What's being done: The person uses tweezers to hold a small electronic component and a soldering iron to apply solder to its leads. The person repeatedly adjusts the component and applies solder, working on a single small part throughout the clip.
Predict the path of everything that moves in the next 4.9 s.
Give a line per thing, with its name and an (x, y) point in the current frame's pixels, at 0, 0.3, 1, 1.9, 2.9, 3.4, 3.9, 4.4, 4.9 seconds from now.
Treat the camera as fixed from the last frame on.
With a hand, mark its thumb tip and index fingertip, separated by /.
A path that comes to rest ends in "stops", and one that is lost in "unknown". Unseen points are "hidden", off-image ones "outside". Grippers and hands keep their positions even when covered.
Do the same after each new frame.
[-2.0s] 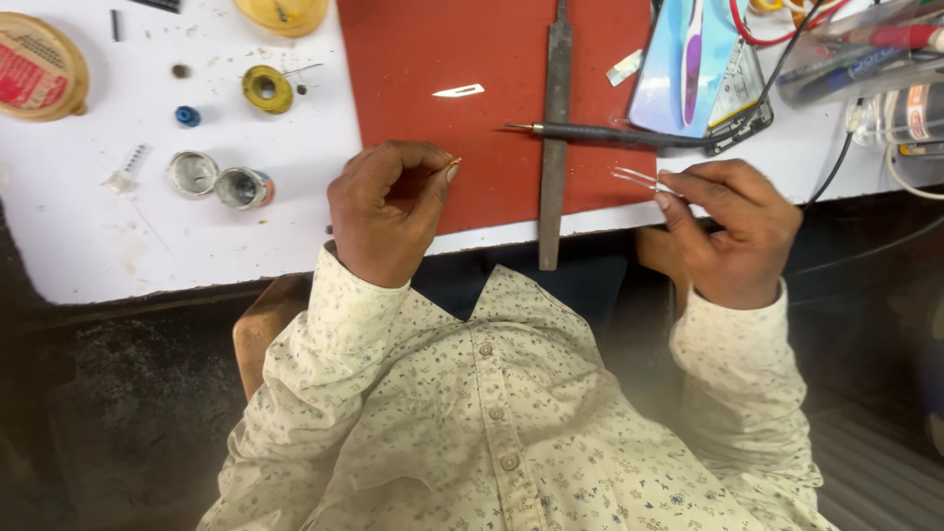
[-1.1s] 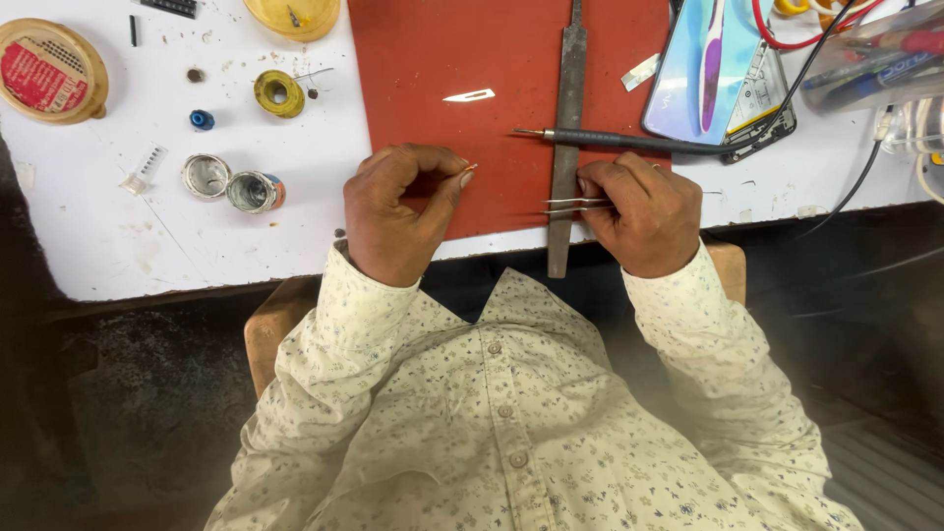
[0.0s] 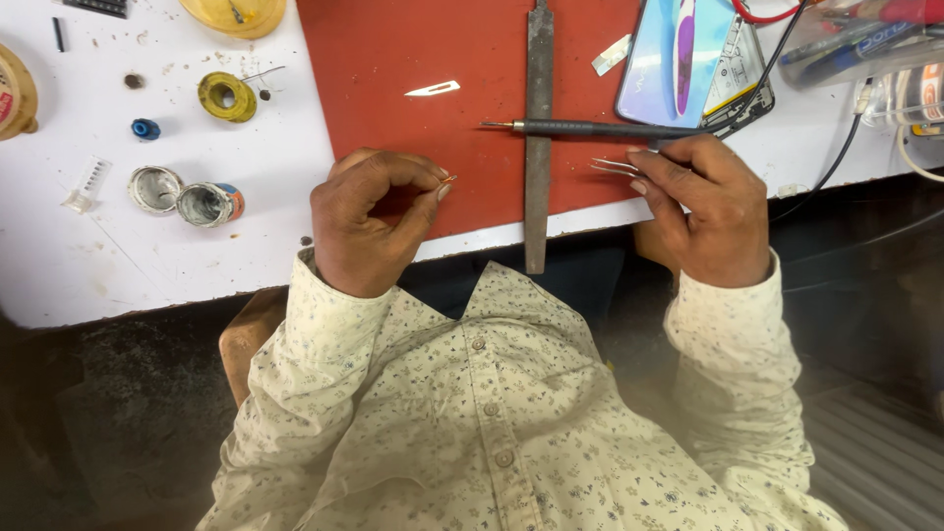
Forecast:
curved metal tweezers: (637, 171) (622, 161) (619, 155) (533, 174) (495, 170) stops
right hand: (637, 181)/(640, 154) (635, 159)/(631, 152) (641, 152)/(622, 145) (556, 177)/(544, 163) (513, 167)/(500, 156) stops

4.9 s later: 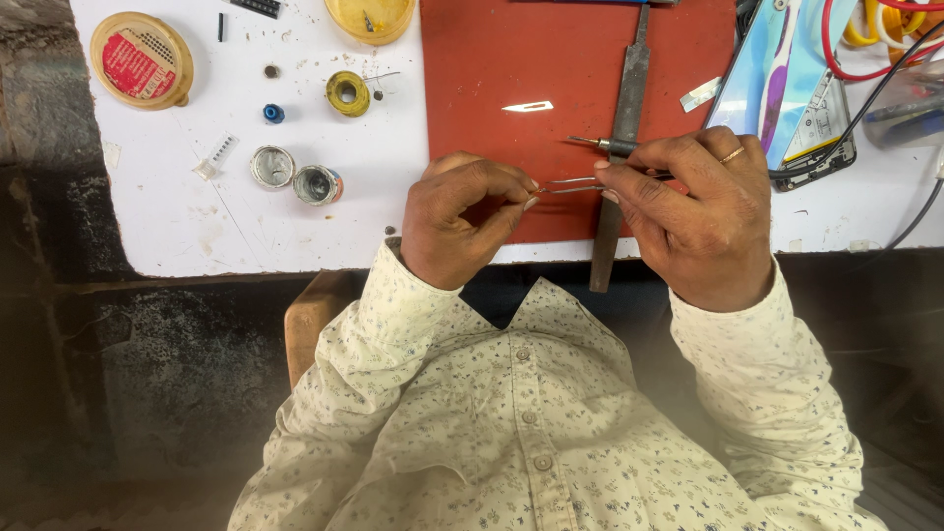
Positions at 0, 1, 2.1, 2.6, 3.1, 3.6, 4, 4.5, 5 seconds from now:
curved metal tweezers: (596, 183) (602, 199) (592, 201) stops
tiny electronic component with leads: (538, 192) (553, 210) (560, 211) (559, 210) (563, 208) (557, 210) stops
left hand: (527, 203)/(522, 199) (537, 222)/(527, 215) (545, 219)/(541, 208) (544, 220)/(540, 202) (548, 220)/(543, 187) (543, 218)/(538, 204) (546, 221)/(545, 214) stops
right hand: (605, 187)/(604, 168) (596, 219)/(586, 180) (574, 213)/(576, 218) (573, 210)/(580, 219) (574, 209)/(582, 222) (567, 210)/(573, 221) stops

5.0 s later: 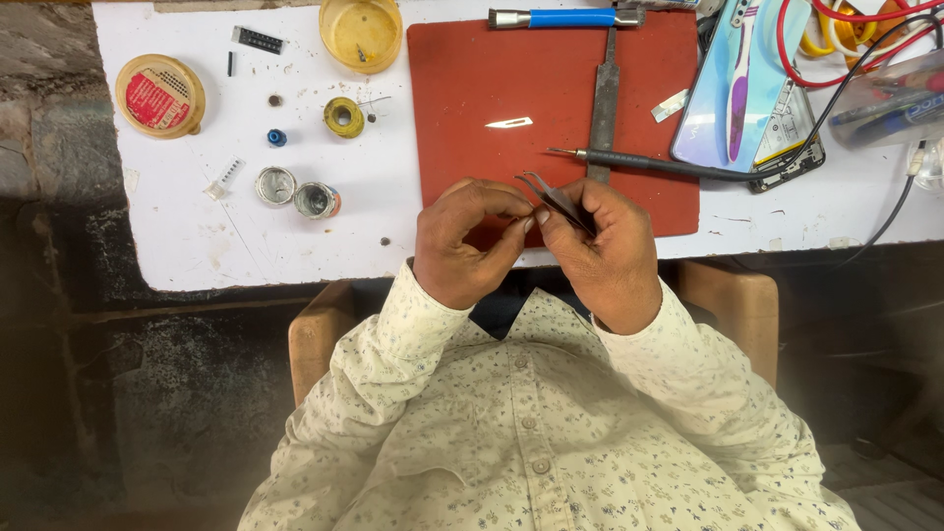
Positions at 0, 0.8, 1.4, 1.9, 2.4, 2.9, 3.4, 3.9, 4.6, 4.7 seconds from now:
curved metal tweezers: (562, 204) (561, 202) (645, 199) (611, 208) (594, 213) (605, 202) (618, 202) (567, 215) (550, 203) (549, 201)
tiny electronic component with leads: (534, 214) (534, 212) (529, 205) (530, 205) (533, 214) (524, 203) (512, 191) (509, 189) (515, 216) (517, 217)
left hand: (523, 223)/(520, 212) (522, 220)/(520, 208) (522, 210)/(516, 201) (521, 211)/(517, 202) (523, 221)/(512, 214) (514, 211)/(506, 202) (503, 197)/(492, 194) (502, 197)/(495, 192) (506, 222)/(497, 218) (508, 223)/(498, 219)
right hand: (543, 216)/(546, 222) (545, 213)/(546, 217) (644, 206)/(639, 181) (611, 217)/(618, 194) (593, 220)/(598, 198) (604, 208)/(609, 190) (631, 215)/(633, 189) (573, 226)/(573, 207) (529, 214)/(531, 215) (529, 212)/(528, 215)

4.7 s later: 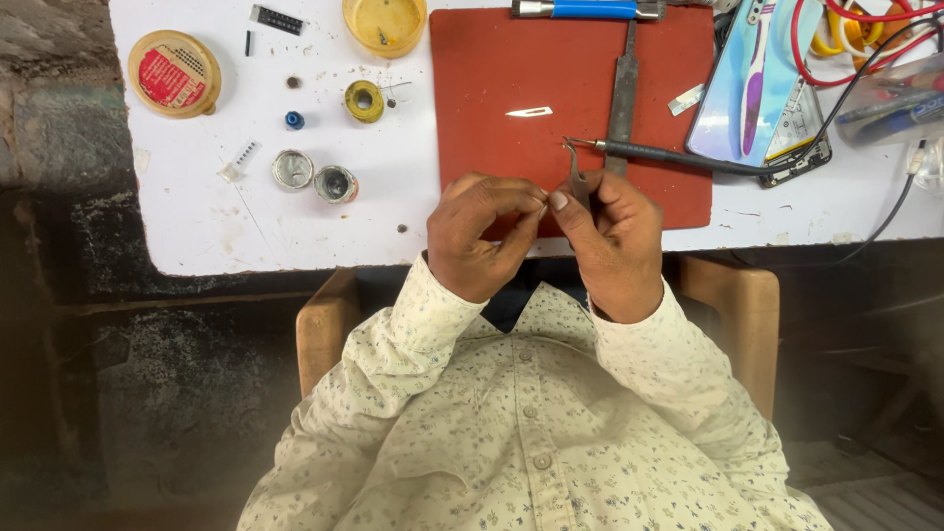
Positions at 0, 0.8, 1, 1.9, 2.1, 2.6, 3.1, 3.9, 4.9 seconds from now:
curved metal tweezers: (578, 187) (592, 192) (587, 193) (650, 193) (632, 206) (587, 195) (518, 111) (487, 125) (504, 214)
tiny electronic component with leads: (547, 202) (551, 213) (551, 216) (538, 198) (539, 184) (507, 169) (430, 192) (427, 193) (452, 203)
left hand: (536, 209)/(530, 203) (535, 222)/(536, 216) (536, 225)/(538, 216) (527, 201)/(521, 194) (529, 191)/(525, 184) (497, 177)/(491, 169) (423, 205)/(410, 204) (424, 205)/(411, 204) (443, 211)/(433, 210)
right hand: (558, 198)/(556, 201) (564, 213)/(555, 217) (566, 214)/(553, 219) (647, 209)/(648, 180) (629, 212)/(643, 195) (582, 200)/(594, 179) (529, 115)/(527, 108) (493, 126)/(490, 118) (513, 216)/(514, 209)

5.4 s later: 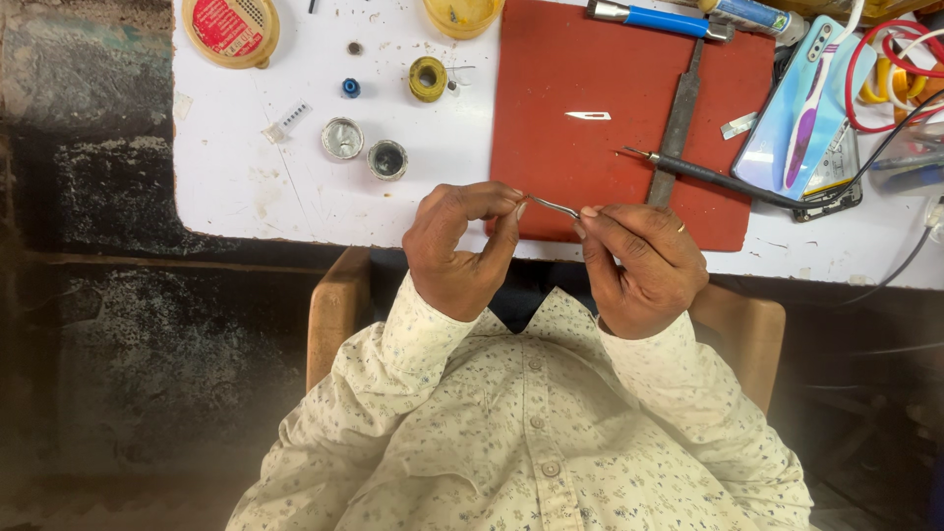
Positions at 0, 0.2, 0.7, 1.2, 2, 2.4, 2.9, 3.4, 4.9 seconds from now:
curved metal tweezers: (575, 215) (575, 216) (637, 195) (658, 180) (651, 178) (656, 181) (649, 178) (650, 177) (627, 205)
tiny electronic component with leads: (527, 198) (528, 198) (527, 196) (561, 174) (558, 175) (560, 174) (559, 174) (559, 173) (574, 198)
left hand: (517, 206)/(510, 204) (517, 205)/(511, 205) (517, 201)/(513, 198) (549, 182)/(549, 176) (547, 181)/(545, 176) (549, 181)/(544, 176) (547, 181)/(545, 176) (548, 180)/(543, 175) (563, 203)/(558, 196)
right hand: (581, 219)/(587, 212) (582, 219)/(587, 212) (647, 204)/(657, 193) (664, 193)/(675, 178) (655, 187)/(665, 176) (660, 192)/(670, 179) (652, 187)/(661, 177) (656, 187)/(664, 176) (636, 206)/(640, 196)

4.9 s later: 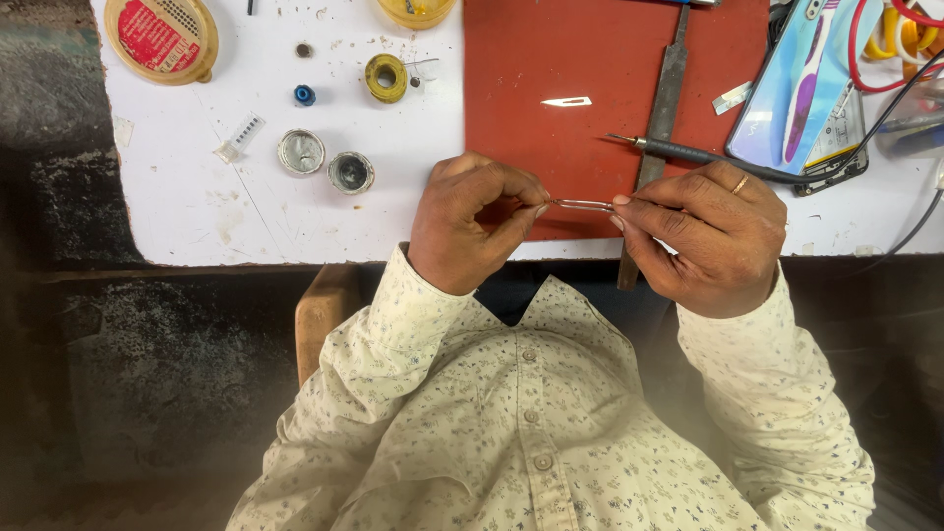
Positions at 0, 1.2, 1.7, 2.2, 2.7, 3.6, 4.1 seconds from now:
curved metal tweezers: (609, 208) (622, 257) (619, 266) (615, 270) (611, 275) (632, 265) (614, 263)
tiny electronic component with leads: (552, 202) (550, 229) (561, 252) (562, 254) (563, 257) (561, 247) (563, 249)
left hand: (540, 208)/(534, 202) (535, 232)/(528, 230) (551, 264)/(540, 252) (550, 263)/(542, 253) (546, 269)/(542, 257) (544, 258)/(539, 250) (549, 260)/(544, 249)
right hand: (619, 207)/(621, 198) (574, 250)/(590, 233) (568, 255)/(580, 240) (564, 258)/(577, 239) (565, 259)/(576, 247) (573, 254)/(589, 226) (567, 253)/(574, 235)

